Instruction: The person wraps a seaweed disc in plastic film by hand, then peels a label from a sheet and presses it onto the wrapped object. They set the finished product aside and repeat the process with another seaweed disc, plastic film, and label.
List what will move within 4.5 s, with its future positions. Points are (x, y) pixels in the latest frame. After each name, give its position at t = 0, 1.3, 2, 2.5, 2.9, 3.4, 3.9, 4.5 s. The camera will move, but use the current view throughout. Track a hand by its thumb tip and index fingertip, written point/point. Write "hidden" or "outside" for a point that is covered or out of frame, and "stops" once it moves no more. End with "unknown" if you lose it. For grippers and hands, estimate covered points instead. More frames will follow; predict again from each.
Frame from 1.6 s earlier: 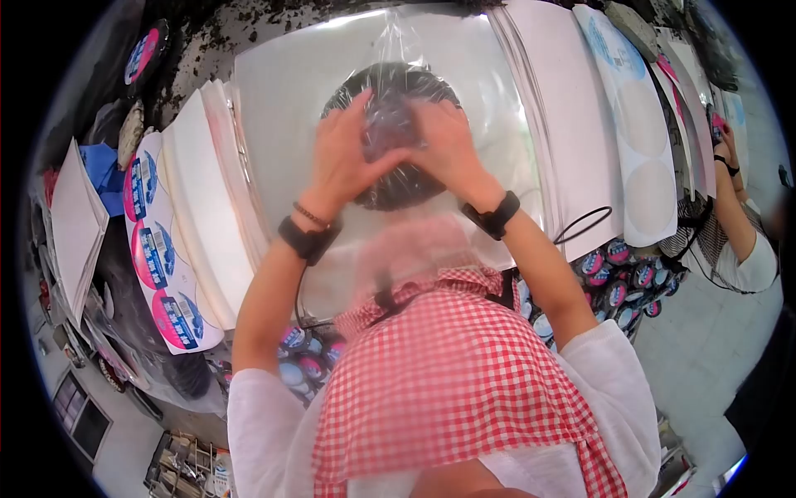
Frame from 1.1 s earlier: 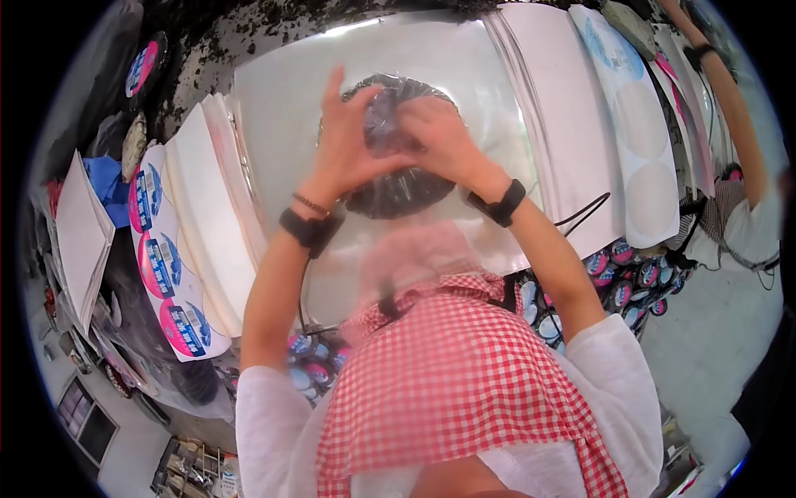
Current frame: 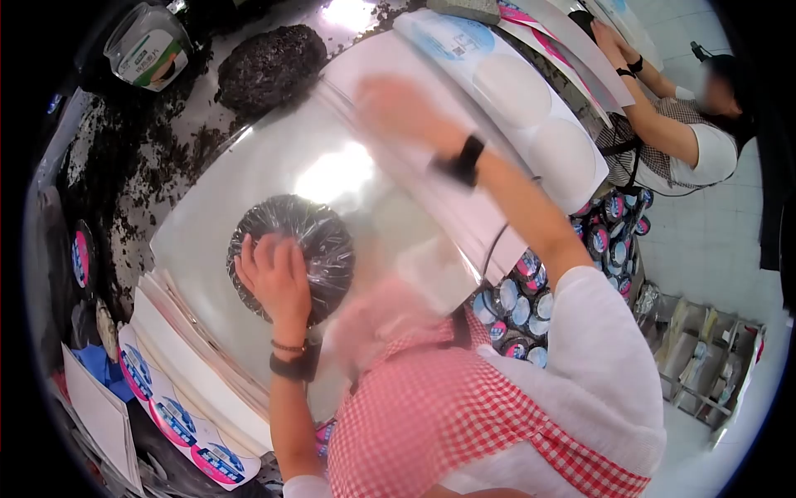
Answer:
dark round seaweed disc: (291, 259) (289, 256) (287, 260) (287, 265) (289, 263) (282, 272) (287, 260) (279, 291)
clear plastic film: (291, 259) (289, 256) (287, 260) (287, 265) (289, 263) (282, 272) (287, 260) (279, 291)
round light blue label: (448, 35) (438, 35) (445, 33) (587, 16) (275, 263) (275, 276) (283, 263) hidden
left hand: (294, 249)/(290, 241) (295, 250)/(288, 239) (298, 252)/(290, 241) (294, 249)/(255, 228) (309, 261)/(280, 243) (254, 275)/(249, 244) (229, 309)/(218, 281) (199, 413)/(197, 407)
right hand: (362, 120)/(361, 103) (439, 54)/(441, 50) (430, 49)/(447, 39) outside (332, 268)/(294, 267) (269, 263)/(251, 230) (269, 316)/(241, 298) (324, 308)/(284, 316)

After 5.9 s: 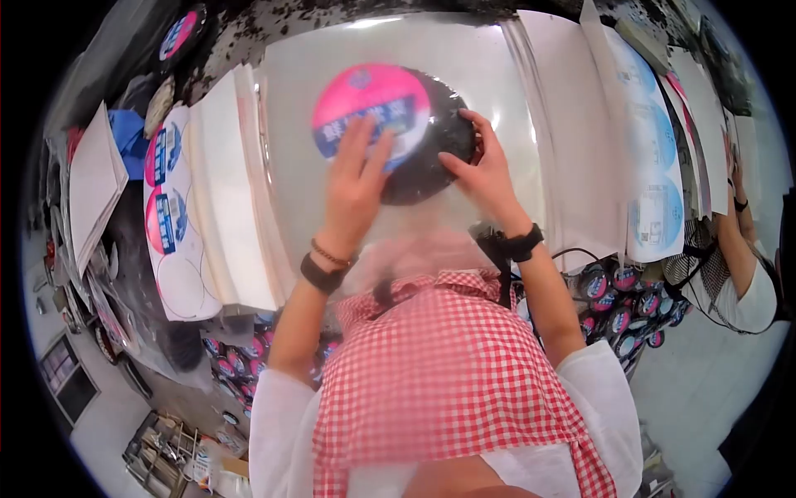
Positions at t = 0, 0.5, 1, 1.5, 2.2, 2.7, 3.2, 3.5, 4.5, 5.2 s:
dark round seaweed disc: hidden hidden outside (423, 111) (407, 148) (414, 152) (413, 155) (412, 153) (412, 134) (416, 128)
clear plastic film: hidden hidden (403, 150) (403, 150) (403, 150) (403, 150) (403, 150) (403, 150) (412, 154) (415, 130)
round pink and blue label: (371, 118) (405, 127) hidden hidden hidden hidden hidden hidden hidden hidden
left hand: (376, 164)/(390, 129) (390, 118)/(376, 85) (119, 355)/(84, 250) (237, 164)/(264, 131) (378, 163)/(339, 138) (347, 153)/(346, 150) (226, 125)/(227, 121) (318, 252)/(310, 250) (401, 173)/(375, 159) (419, 159)/(404, 121)
right hand: (441, 158)/(460, 113) (453, 158)/(462, 116) (452, 5)/outside (451, 149)/(427, 126) (427, 159)/(449, 120) (409, 182)/(404, 147) (408, 181)/(405, 145) (414, 199)/(404, 161) (444, 178)/(447, 170) (422, 159)/(421, 122)

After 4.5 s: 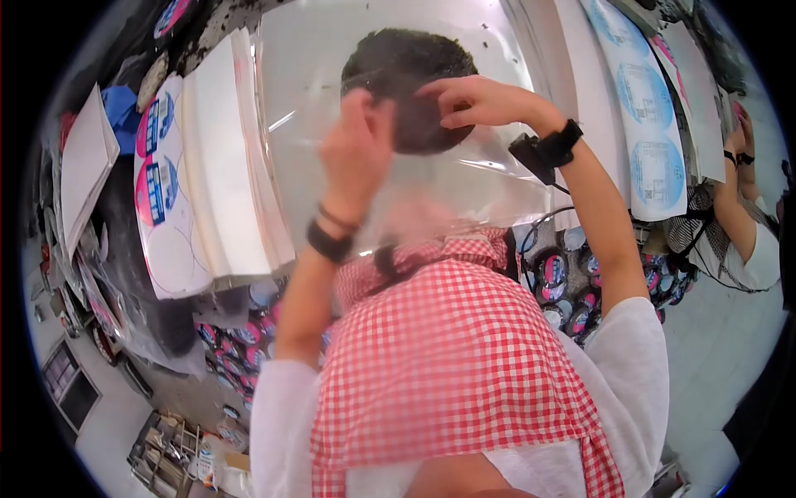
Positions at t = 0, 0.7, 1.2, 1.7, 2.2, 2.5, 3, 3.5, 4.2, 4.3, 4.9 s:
dark round seaweed disc: (409, 91) (405, 77) (414, 76) (415, 73) (413, 77) (412, 76) (412, 78) (416, 77) (414, 94) stops
clear plastic film: (408, 118) (411, 96) (402, 90) (410, 86) (412, 88) (407, 99) (406, 105) (390, 107) (374, 95) stops
left hand: (401, 117)/(374, 105) (418, 106)/(403, 68) (420, 94)/(419, 75) (411, 78)/(407, 57) (416, 93)/(399, 70) (425, 95)/(412, 51) (419, 71)/(419, 38) (435, 75)/(442, 51) (419, 83)/(422, 53) stops
right hand: (445, 123)/(447, 117) (421, 108)/(419, 71) (429, 101)/(439, 69) (423, 92)/(434, 60) (416, 89)/(425, 53) (415, 92)/(427, 66) (412, 90)/(415, 51) (432, 89)/(449, 46) (637, 185)/(640, 183) stops

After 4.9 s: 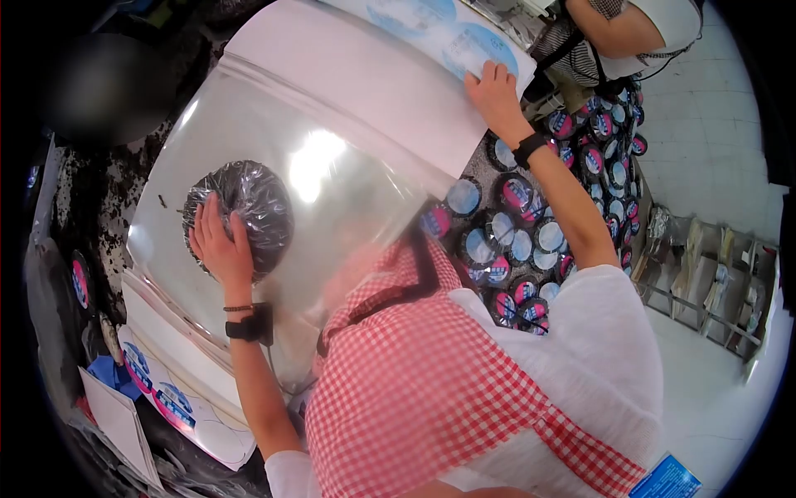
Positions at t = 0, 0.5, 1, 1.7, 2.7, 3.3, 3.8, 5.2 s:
dark round seaweed disc: (239, 222) (238, 223) (231, 228) (231, 228) (219, 237) (214, 237) (230, 218) hidden
clear plastic film: (239, 222) (238, 223) (231, 228) (231, 228) (219, 237) (214, 237) (230, 218) hidden
round light blue label: (480, 54) (486, 51) (250, 145) (219, 233) (211, 245) hidden hidden hidden
round pink and blue label: (174, 406) (174, 406) (174, 406) (174, 406) (174, 406) (175, 403) outside hidden
left hand: (232, 212)/(213, 194) (232, 213)/(211, 195) (232, 218)/(213, 206) (234, 230)/(219, 217) (228, 275)/(205, 265) (182, 391)/(181, 392) outside (196, 496)/(130, 444)
right hand: (481, 86)/(482, 85) (486, 78)/(488, 68) (290, 172)/(255, 155) (209, 219)/(198, 198) (246, 212)/(240, 171) (260, 270)/(225, 261) (257, 183)/(259, 139) (219, 24)/outside

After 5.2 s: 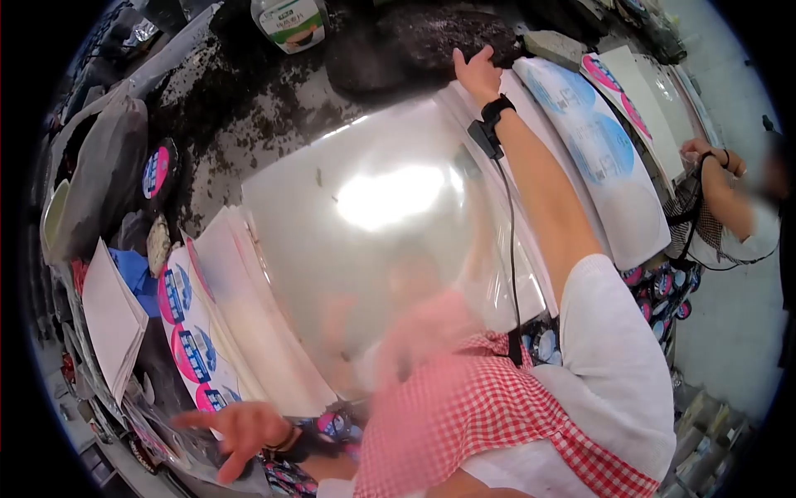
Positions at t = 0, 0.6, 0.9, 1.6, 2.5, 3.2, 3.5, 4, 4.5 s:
dark round seaweed disc: (448, 37) (403, 169) (406, 285) (386, 263) (388, 259) (377, 246) (375, 238) stops
clear plastic film: (392, 237) (392, 237) (392, 237) (392, 237) (396, 244) (380, 224) (381, 218) stops
left hand: (236, 483)/(173, 401) (382, 235)/(375, 212) (379, 309)/(367, 283) (372, 358)/(364, 349) (404, 290)/(371, 278) (400, 269)/(369, 237) (382, 261)/(371, 238) (382, 252)/(359, 235) (384, 246)/(355, 219)
right hand: (450, 54)/(487, 53) (442, 202)/(450, 193) (464, 246)/(455, 230) (404, 293)/(387, 270) (423, 282)/(431, 273) (399, 268)/(389, 236) (397, 252)/(390, 232) (389, 248)/(394, 216) (383, 255)/(378, 226)

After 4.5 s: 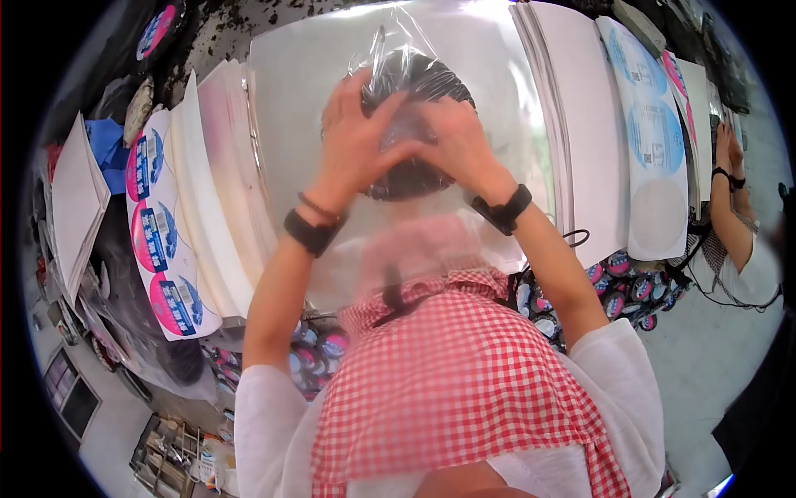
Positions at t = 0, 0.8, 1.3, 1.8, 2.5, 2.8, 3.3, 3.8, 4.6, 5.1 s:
dark round seaweed disc: (400, 124) (399, 133) (396, 129) (411, 134) (412, 136) (412, 136) (412, 135) (397, 136) (395, 139) (402, 134)
clear plastic film: (400, 110) (397, 133) (389, 132) (385, 130) (387, 129) (384, 128) (388, 130) (393, 132) (403, 135) (413, 120)
round light blue label: (654, 137) (654, 137) (654, 137) (655, 135) (654, 131) (648, 132) (743, 180) (400, 123) (397, 137) (399, 132)
left hand: (415, 134)/(390, 93) (420, 124)/(397, 83) (415, 125)/(425, 104) (415, 120)/(414, 100) (417, 119)/(415, 103) (417, 117)/(414, 99) (418, 116)/(414, 92) (412, 143)/(401, 112) (294, 155)/(286, 115) (357, 165)/(341, 136)
right hand: (405, 147)/(410, 112) (400, 135)/(400, 93) (417, 146)/(433, 100) (633, 142)/(641, 141) (641, 146)/(645, 142) (631, 147)/(634, 143) (741, 204)/(737, 203) (449, 168)/(416, 145) (355, 140)/(354, 99) (461, 137)/(480, 109)

